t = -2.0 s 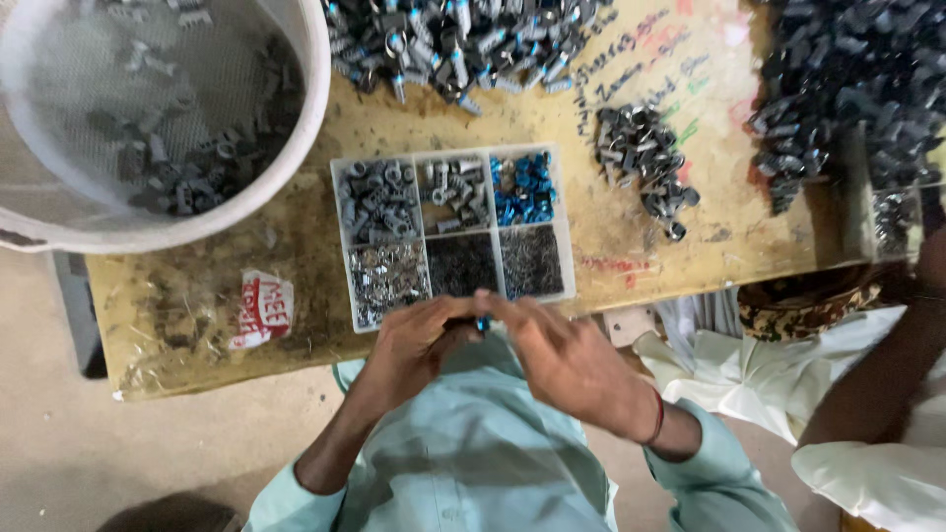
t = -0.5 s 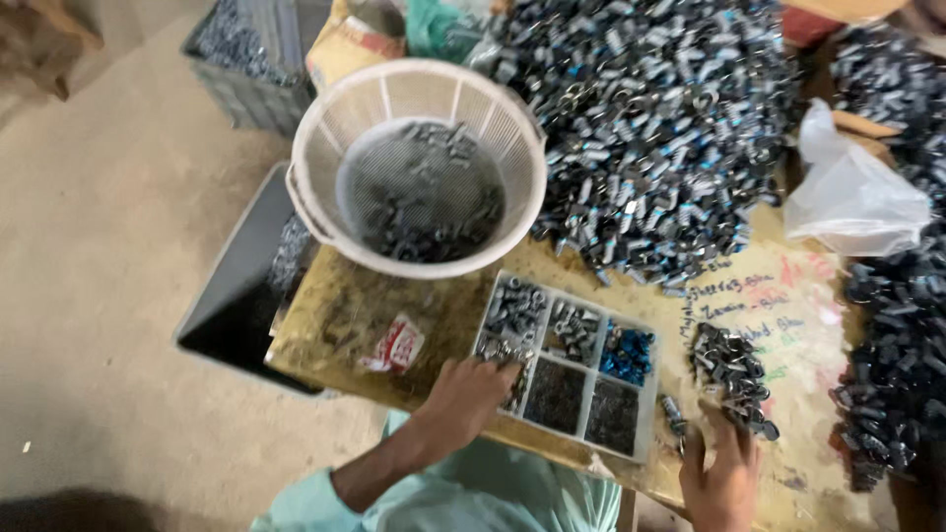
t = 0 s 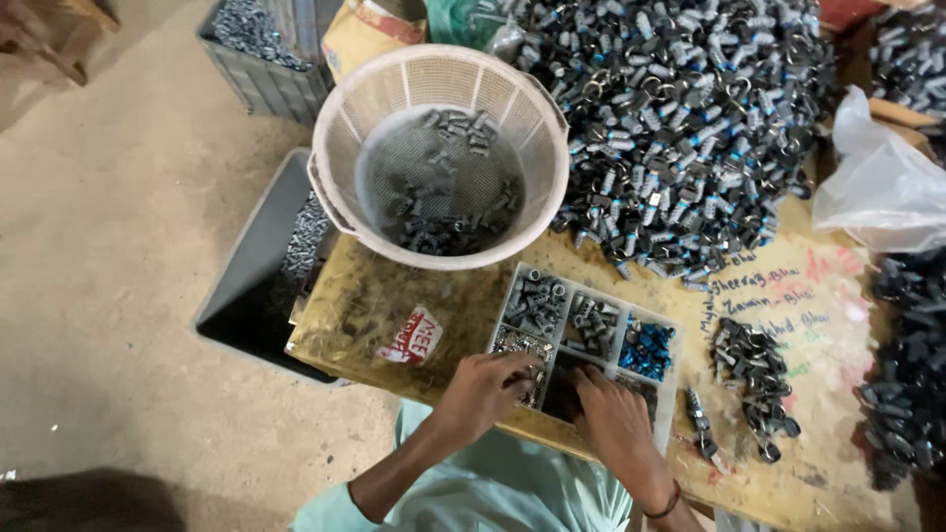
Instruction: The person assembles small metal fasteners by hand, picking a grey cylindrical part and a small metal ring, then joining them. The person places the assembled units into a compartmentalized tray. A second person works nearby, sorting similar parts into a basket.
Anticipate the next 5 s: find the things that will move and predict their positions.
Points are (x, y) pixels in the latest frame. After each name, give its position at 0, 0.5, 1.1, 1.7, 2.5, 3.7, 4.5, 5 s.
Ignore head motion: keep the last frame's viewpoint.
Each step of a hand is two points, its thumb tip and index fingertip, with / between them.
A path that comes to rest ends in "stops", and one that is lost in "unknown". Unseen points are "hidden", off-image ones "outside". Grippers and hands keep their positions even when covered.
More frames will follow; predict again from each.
small metal lock insert: hidden (548, 411) (575, 409) (567, 415) (567, 407) stops
left hand: (525, 389)/(533, 369) (544, 410)/(549, 402) (568, 411)/(573, 399) (557, 415)/(563, 407) (557, 406)/(565, 396) stops
right hand: (582, 412)/(581, 368) (588, 408)/(587, 400) (587, 412)/(579, 414) (578, 415)/(572, 421) (577, 416)/(574, 413) stops

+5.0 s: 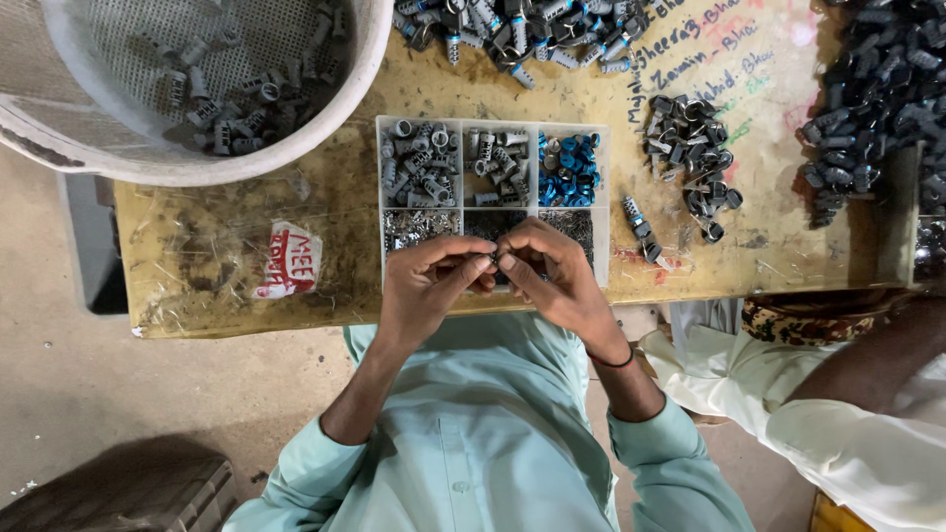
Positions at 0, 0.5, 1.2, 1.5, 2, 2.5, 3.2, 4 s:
small metal lock insert: (494, 256) (486, 262) (470, 270) (470, 272) (487, 270) (490, 276) (488, 276) (471, 273)
left hand: (481, 262)/(488, 245) (475, 267)/(478, 254) (464, 272)/(471, 264) (461, 274)/(469, 265) (472, 271)/(482, 268) (469, 272)/(478, 268) (470, 273)/(478, 269) (461, 275)/(468, 271)
right hand: (504, 261)/(501, 258) (502, 265)/(505, 254) (559, 259)/(565, 248) (560, 258)/(566, 243) (504, 292)/(513, 273) (510, 302)/(514, 284) (504, 298)/(511, 286) (505, 309)/(492, 278)

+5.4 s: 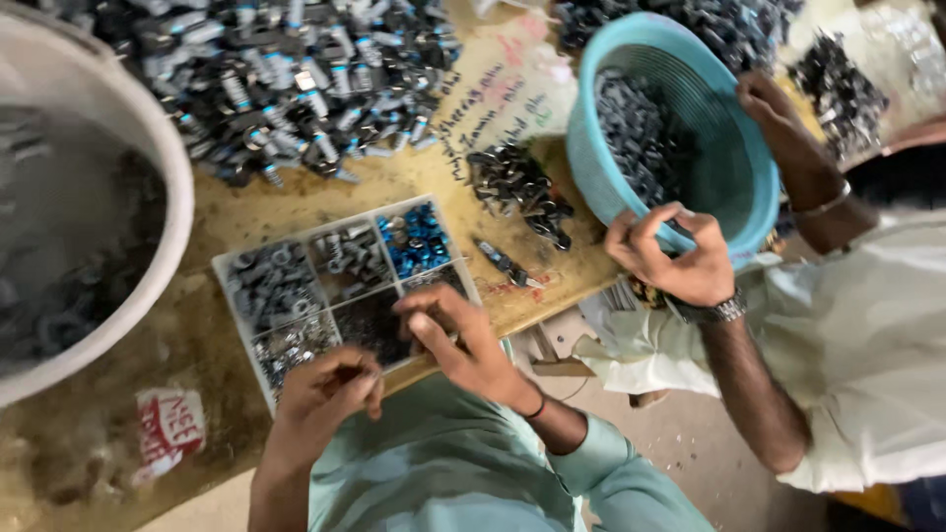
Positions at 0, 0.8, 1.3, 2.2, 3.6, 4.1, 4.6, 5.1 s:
grey lock cylinder housing: hidden (397, 263) (385, 350) (381, 348) (385, 340) (400, 351) (380, 353) (360, 355)
blue lock cap: hidden hidden hidden hidden (413, 226) (405, 347) (387, 350) (367, 352)
left hand: (364, 380)/(376, 376) (374, 355)/(381, 350) (373, 361)/(375, 364) (372, 354)/(374, 352) (379, 346)/(383, 336) (392, 377)/(398, 351) (412, 389)/(411, 359) (366, 358)/(365, 337)
right hand: (416, 328)/(398, 319) (381, 274)/(375, 257) (404, 349)/(372, 330) (401, 366)/(375, 339) (412, 228)/(417, 216) (415, 347)/(414, 333) (417, 384)/(429, 358) (490, 274)/(495, 253)

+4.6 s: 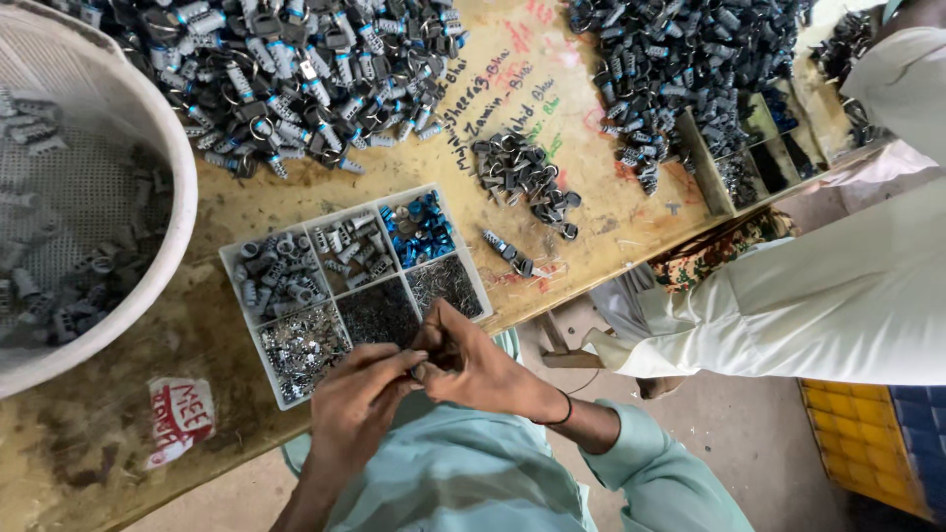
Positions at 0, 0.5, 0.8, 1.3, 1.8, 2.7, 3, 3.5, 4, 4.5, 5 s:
grey lock cylinder with black keys: (510, 254) (500, 248) (506, 250) (506, 258) (475, 285) (407, 353) (427, 354) hidden hidden hidden hidden
grey lock cylinder housing: (385, 342) (365, 344) (366, 344) (369, 342) (409, 352) (415, 374) (432, 368) hidden hidden hidden hidden
blue lock cap: (392, 339) (373, 341) (374, 341) (376, 340) (416, 349) (422, 371) (438, 367) hidden hidden hidden hidden
left hand: (418, 379)/(415, 349) (372, 348)/(370, 326) (374, 352)/(368, 327) (374, 348)/(374, 325) (414, 364)/(409, 337) (425, 389)/(407, 370) (431, 382)/(413, 371) (312, 348)/(301, 338) (316, 370)/(318, 345) (318, 352)/(315, 342) (325, 347)/(315, 337)
right hand: (422, 373)/(434, 348) (497, 264)/(502, 242) (514, 264)/(517, 234) (516, 287)/(534, 250) (458, 324)/(482, 297) (441, 381)/(426, 358) (439, 413)/(428, 349) (401, 328)/(378, 280) (393, 332)/(382, 309) (399, 309)/(397, 308) (408, 298)/(402, 293)

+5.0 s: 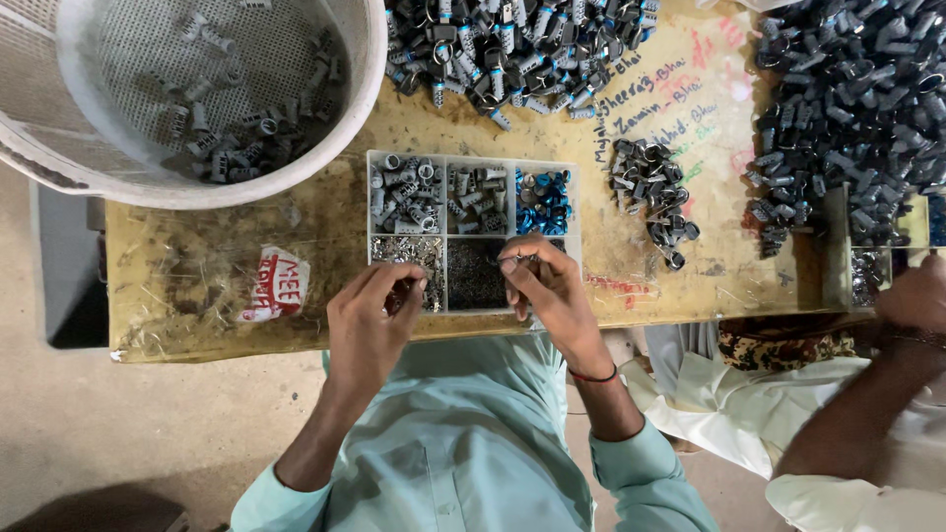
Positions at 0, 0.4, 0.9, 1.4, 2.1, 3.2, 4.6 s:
small metal lock insert: (420, 284) (434, 289) (463, 307) (493, 302) (491, 315) (477, 320) (486, 302)
left hand: (423, 283)/(418, 271) (433, 293)/(431, 280) (458, 306)/(459, 299) (480, 305)/(486, 294) (481, 320)/(485, 307) (469, 325)/(472, 315) (476, 304)/(484, 302)
right hand: (507, 268)/(502, 262) (507, 268)/(502, 269) (494, 302)/(493, 296) (507, 307)/(499, 303) (505, 318)/(500, 312) (497, 321)/(488, 308) (499, 311)/(507, 303)

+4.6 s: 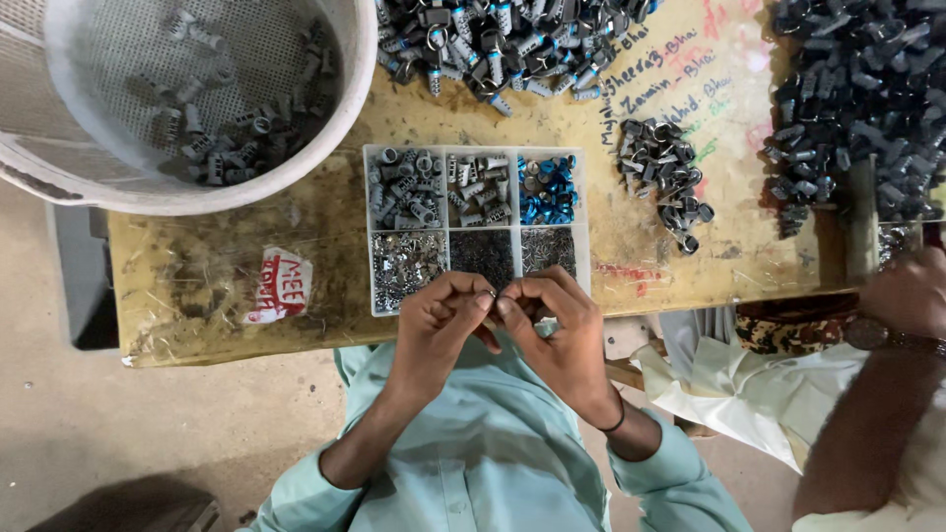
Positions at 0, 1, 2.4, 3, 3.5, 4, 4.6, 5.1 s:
grey lock cylinder housing: hidden (473, 186) (486, 294) (480, 289) (487, 299) (478, 312) (461, 291) (476, 302)
blue lock cap: hidden hidden hidden (545, 214) (494, 301) (483, 295) (470, 289) (484, 301)
black-headed keys on ring: hidden hidden hidden hidden hidden hidden (636, 125) (546, 271)
left hand: (482, 297)/(491, 295) (472, 295)/(479, 295) (484, 305)/(484, 287) (477, 297)/(476, 286) (468, 325)/(484, 307) (474, 322)/(480, 294) (466, 298)/(467, 275) (474, 311)/(484, 290)
right hand: (506, 303)/(514, 295) (479, 200)/(473, 178) (490, 323)/(485, 285) (545, 224)/(555, 200) (504, 303)/(498, 295) (486, 309)/(493, 291) (636, 129)/(631, 104) (564, 273)/(557, 249)

